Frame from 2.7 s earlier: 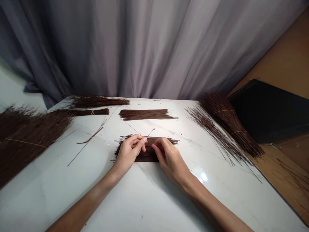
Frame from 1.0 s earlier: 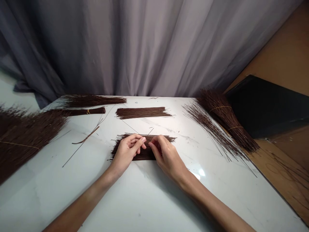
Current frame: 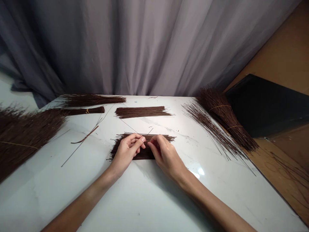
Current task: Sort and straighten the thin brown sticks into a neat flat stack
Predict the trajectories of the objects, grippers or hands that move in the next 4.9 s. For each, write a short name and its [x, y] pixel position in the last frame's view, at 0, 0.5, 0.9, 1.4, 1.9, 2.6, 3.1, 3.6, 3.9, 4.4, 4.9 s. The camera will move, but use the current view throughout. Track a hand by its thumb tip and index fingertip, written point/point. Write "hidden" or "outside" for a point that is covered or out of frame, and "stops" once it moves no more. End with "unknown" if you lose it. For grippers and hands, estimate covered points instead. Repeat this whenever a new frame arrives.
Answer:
thin brown stick: [145, 136] [143, 135] [143, 135] [146, 137] [153, 158] [147, 146] [147, 146] [149, 152] [145, 145] [148, 151] [145, 148]
left hand: [146, 138]/[144, 143] [144, 135]/[143, 141] [144, 135]/[143, 141] [145, 136]/[144, 143] [156, 165]/[151, 171] [149, 144]/[147, 149] [148, 142]/[146, 149] [151, 153]/[147, 160] [146, 143]/[143, 149] [150, 149]/[148, 158] [147, 147]/[143, 156]
right hand: [152, 144]/[152, 146] [151, 143]/[151, 146] [152, 142]/[150, 145] [153, 140]/[152, 144] [159, 155]/[160, 159] [157, 148]/[156, 151] [153, 148]/[153, 151] [157, 148]/[157, 153] [155, 150]/[153, 153] [154, 151]/[154, 155] [156, 150]/[154, 154]

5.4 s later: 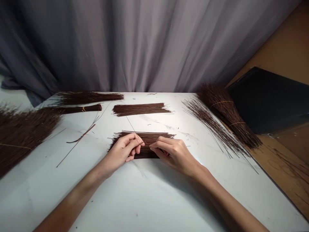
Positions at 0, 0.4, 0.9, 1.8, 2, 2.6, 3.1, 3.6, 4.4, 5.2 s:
thin brown stick: [143, 143] [145, 142] [147, 144] [146, 147] [146, 147] [147, 149] [150, 155] [151, 155] [148, 146] [150, 142]
left hand: [142, 138]/[141, 147] [147, 141]/[142, 145] [148, 144]/[144, 149] [147, 147]/[144, 150] [148, 147]/[144, 150] [149, 148]/[145, 152] [152, 156]/[148, 160] [152, 155]/[149, 159] [150, 147]/[146, 151] [149, 146]/[150, 141]
right hand: [155, 148]/[152, 151] [154, 148]/[152, 149] [158, 144]/[156, 147] [161, 144]/[159, 147] [162, 143]/[159, 146] [160, 144]/[158, 145] [159, 145]/[143, 137] [160, 142]/[153, 139] [167, 139]/[157, 139] [172, 128]/[171, 124]

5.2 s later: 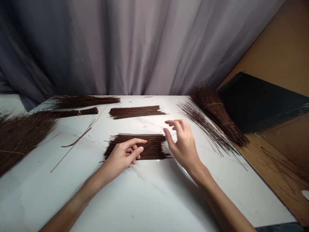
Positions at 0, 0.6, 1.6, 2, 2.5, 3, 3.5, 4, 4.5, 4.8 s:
thin brown stick: [146, 143] [145, 141] [145, 145] [143, 161] [145, 148] [144, 145] [144, 142] [143, 142] [144, 140] [141, 135]
left hand: [144, 147]/[146, 142] [142, 145]/[145, 140] [146, 148]/[145, 153] [150, 154]/[148, 159] [143, 141]/[142, 145] [142, 139]/[139, 145] [141, 138]/[141, 143] [140, 138]/[140, 145] [141, 137]/[140, 144] [135, 133]/[136, 138]
right hand: [166, 130]/[165, 126] [168, 125]/[168, 130] [168, 124]/[169, 136] [168, 122]/[163, 130] [147, 147]/[146, 146] [145, 149]/[146, 153] [145, 145]/[147, 152] [146, 145]/[149, 151] stops

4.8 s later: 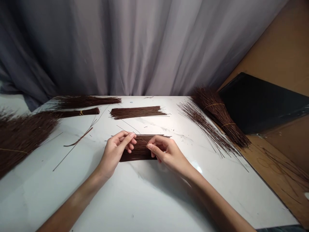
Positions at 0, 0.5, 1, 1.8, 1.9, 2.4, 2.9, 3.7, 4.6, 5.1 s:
thin brown stick: [141, 135] [138, 132] [137, 132] [139, 133] [138, 133] [137, 135] [137, 135] [139, 136] [211, 128] hidden
left hand: [135, 133]/[136, 138] [130, 130]/[132, 138] [128, 129]/[132, 138] [130, 130]/[133, 138] [131, 130]/[134, 138] [143, 141]/[143, 142] [143, 142]/[142, 144] [143, 141]/[143, 144] [135, 142]/[137, 143] [136, 144]/[137, 146]
right hand: [148, 144]/[150, 151] [149, 144]/[151, 151] [149, 144]/[151, 151] [151, 143]/[153, 150] [151, 143]/[153, 150] [149, 146]/[151, 153] [149, 145]/[151, 153] [148, 145]/[150, 153] [214, 125]/[213, 126] [202, 127]/[198, 123]

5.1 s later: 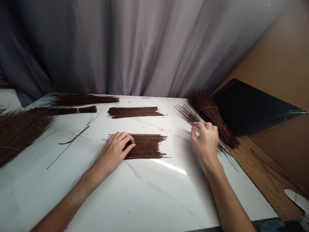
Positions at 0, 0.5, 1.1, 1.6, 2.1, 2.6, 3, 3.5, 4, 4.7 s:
right hand: [197, 127]/[193, 124] [170, 134]/[168, 135] [167, 137]/[164, 139] [164, 137]/[161, 139] [157, 123]/[156, 123] [147, 119]/[151, 118] [143, 121]/[144, 118] [140, 119]/[141, 121] [135, 122]/[137, 119] [132, 122]/[133, 123]

